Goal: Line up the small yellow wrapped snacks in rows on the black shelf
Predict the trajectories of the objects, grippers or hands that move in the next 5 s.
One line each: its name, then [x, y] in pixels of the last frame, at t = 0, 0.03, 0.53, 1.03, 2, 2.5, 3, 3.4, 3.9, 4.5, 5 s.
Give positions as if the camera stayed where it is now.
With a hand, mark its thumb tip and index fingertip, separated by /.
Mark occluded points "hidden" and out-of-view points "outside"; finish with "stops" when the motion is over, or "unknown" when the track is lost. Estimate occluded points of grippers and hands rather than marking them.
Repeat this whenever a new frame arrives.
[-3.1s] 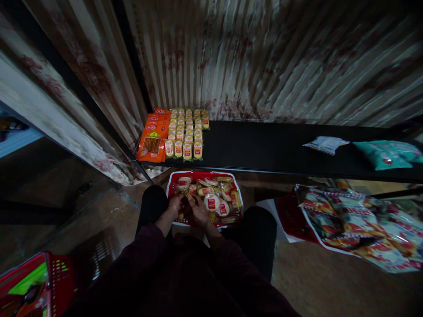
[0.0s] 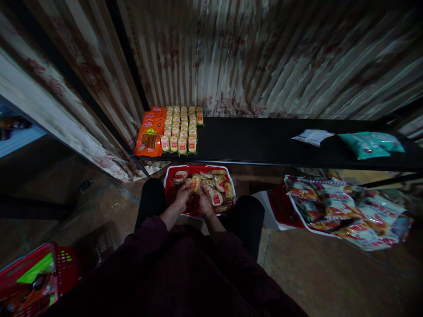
small yellow wrapped snack: [195, 183] [195, 183] [196, 181] [194, 180] [191, 183] [189, 184] [189, 184] [198, 179] [198, 178] [205, 171] [209, 162]
left hand: [194, 188]/[192, 186] [194, 188]/[191, 186] [193, 187]/[192, 187] [192, 184]/[191, 184] [193, 186]/[195, 185] [197, 187]/[201, 185] unknown

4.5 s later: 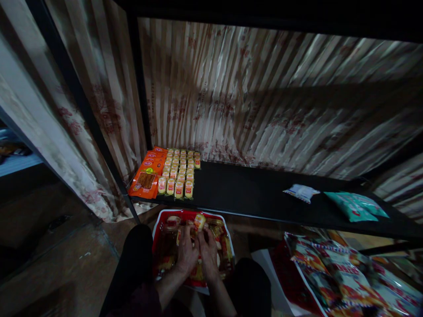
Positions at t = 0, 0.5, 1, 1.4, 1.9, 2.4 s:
small yellow wrapped snack: [200, 222] [205, 211] [206, 205] [208, 197] [210, 188] [207, 179]
left hand: [196, 236]/[196, 229] [200, 224]/[203, 218] [201, 216]/[204, 210] [204, 211]/[206, 200] [207, 197]/[208, 191] [207, 187]/[207, 182]
right hand: [201, 230]/[200, 226] [206, 219]/[205, 212] unknown

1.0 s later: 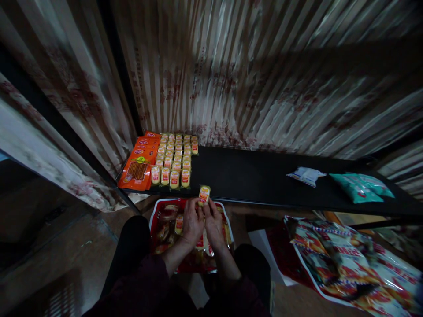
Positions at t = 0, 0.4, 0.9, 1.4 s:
small yellow wrapped snack: [204, 195] [207, 186] [209, 176] [206, 166]
left hand: [199, 208]/[202, 202] [202, 202]/[204, 190] [205, 187]/[207, 180] [205, 176]/[205, 170]

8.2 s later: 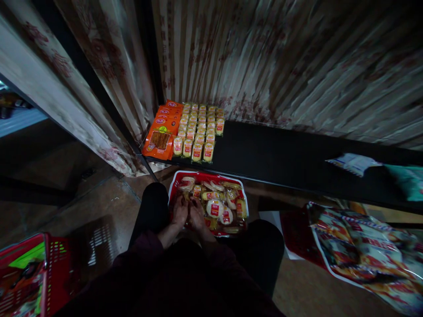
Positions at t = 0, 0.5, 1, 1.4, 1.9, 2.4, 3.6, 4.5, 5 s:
small yellow wrapped snack: hidden [197, 195] [200, 200] [202, 201] [206, 203] [207, 201] [206, 201] [210, 201] [211, 201]
left hand: [185, 202]/[184, 197] [195, 202]/[193, 197] [199, 205]/[197, 199] [200, 206]/[199, 200] [204, 205]/[200, 199] [201, 200]/[197, 195] [204, 196]/[203, 195] [210, 195]/[206, 194] [210, 195]/[208, 196]
right hand: [191, 202]/[188, 197] [203, 203]/[202, 197] [207, 203]/[208, 197] [210, 203]/[211, 194] [215, 203]/[216, 198] [211, 208]/[216, 200] [212, 209]/[215, 207] [208, 209]/[211, 200] [211, 208]/[213, 200]

